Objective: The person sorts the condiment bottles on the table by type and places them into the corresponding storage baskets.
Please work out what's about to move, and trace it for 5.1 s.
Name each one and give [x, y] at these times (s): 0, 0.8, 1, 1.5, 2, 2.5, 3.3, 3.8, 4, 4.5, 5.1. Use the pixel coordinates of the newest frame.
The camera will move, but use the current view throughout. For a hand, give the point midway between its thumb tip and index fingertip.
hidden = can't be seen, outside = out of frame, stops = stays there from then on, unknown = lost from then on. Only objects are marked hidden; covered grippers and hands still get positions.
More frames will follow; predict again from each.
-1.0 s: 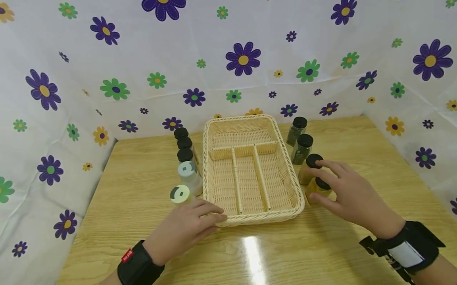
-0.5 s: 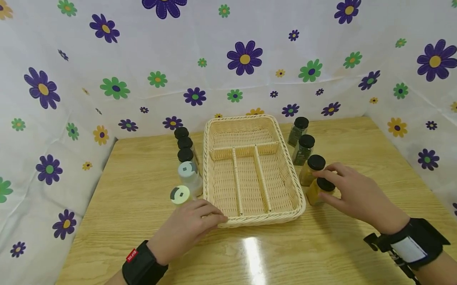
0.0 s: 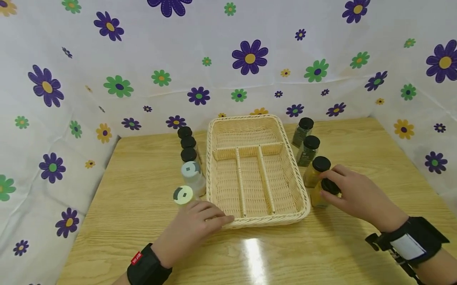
yellow spice jar with black lid: [323, 193] [325, 188] [321, 185] [298, 177] [273, 174] [252, 169] [229, 161] [224, 160] stops
right hand: [305, 184] [309, 181] [307, 176] [285, 169] [262, 165] [240, 161] [218, 152] [212, 152] stops

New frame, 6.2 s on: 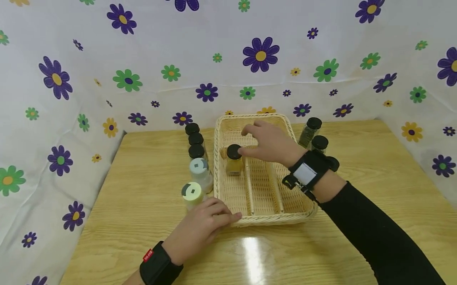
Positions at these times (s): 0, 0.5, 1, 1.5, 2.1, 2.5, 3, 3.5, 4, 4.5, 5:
yellow spice jar with black lid: [332, 165] [332, 165] [332, 165] [324, 170] [322, 172] [323, 173] [324, 175] [329, 175] [333, 174] [334, 173] [329, 173]
right hand: [234, 144] [302, 147] [305, 158] [304, 161] [304, 164] [306, 164] [307, 165] [311, 164] [313, 161] [312, 158] [304, 157]

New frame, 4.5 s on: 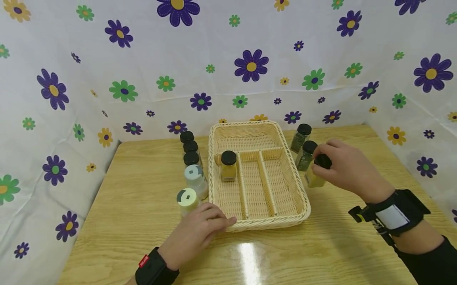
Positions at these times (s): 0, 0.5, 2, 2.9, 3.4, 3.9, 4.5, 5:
yellow spice jar with black lid: [318, 171] [311, 169] [262, 174] [235, 177] [229, 184] [226, 193] [225, 198] [226, 197]
right hand: [303, 162] [295, 160] [247, 164] [221, 169] [214, 176] [212, 183] [211, 189] [211, 188]

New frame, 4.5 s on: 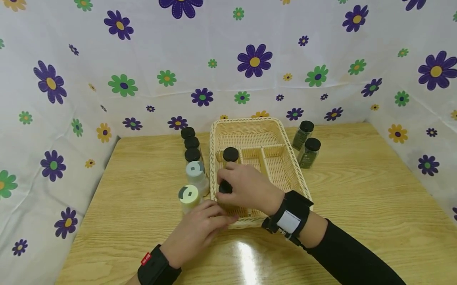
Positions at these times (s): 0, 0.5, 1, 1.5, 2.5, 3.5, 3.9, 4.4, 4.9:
right hand: [213, 186] [213, 185] [213, 184] [238, 175] [284, 159] [293, 147] stops

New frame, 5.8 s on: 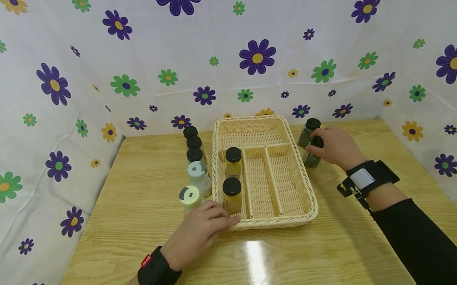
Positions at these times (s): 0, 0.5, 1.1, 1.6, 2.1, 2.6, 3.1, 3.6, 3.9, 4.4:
green herb jar with black lid: [313, 152] [314, 153] [315, 152] [316, 150] [314, 148] [313, 144] [304, 142] [289, 142] [281, 143] [267, 145]
right hand: [297, 144] [299, 145] [300, 144] [300, 141] [298, 139] [297, 135] [289, 133] [274, 133] [266, 135] [253, 136]

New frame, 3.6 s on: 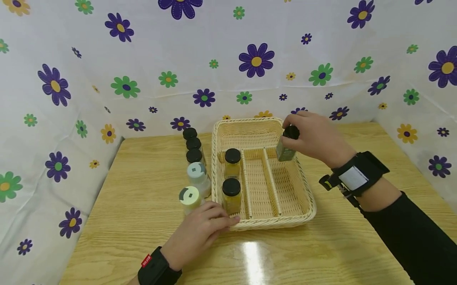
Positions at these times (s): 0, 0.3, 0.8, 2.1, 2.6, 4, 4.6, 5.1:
green herb jar with black lid: [288, 143] [279, 144] [267, 145] [256, 151] [256, 152] [256, 157] stops
right hand: [273, 135] [265, 136] [252, 137] [243, 142] [242, 144] [241, 149] [240, 151] [247, 150]

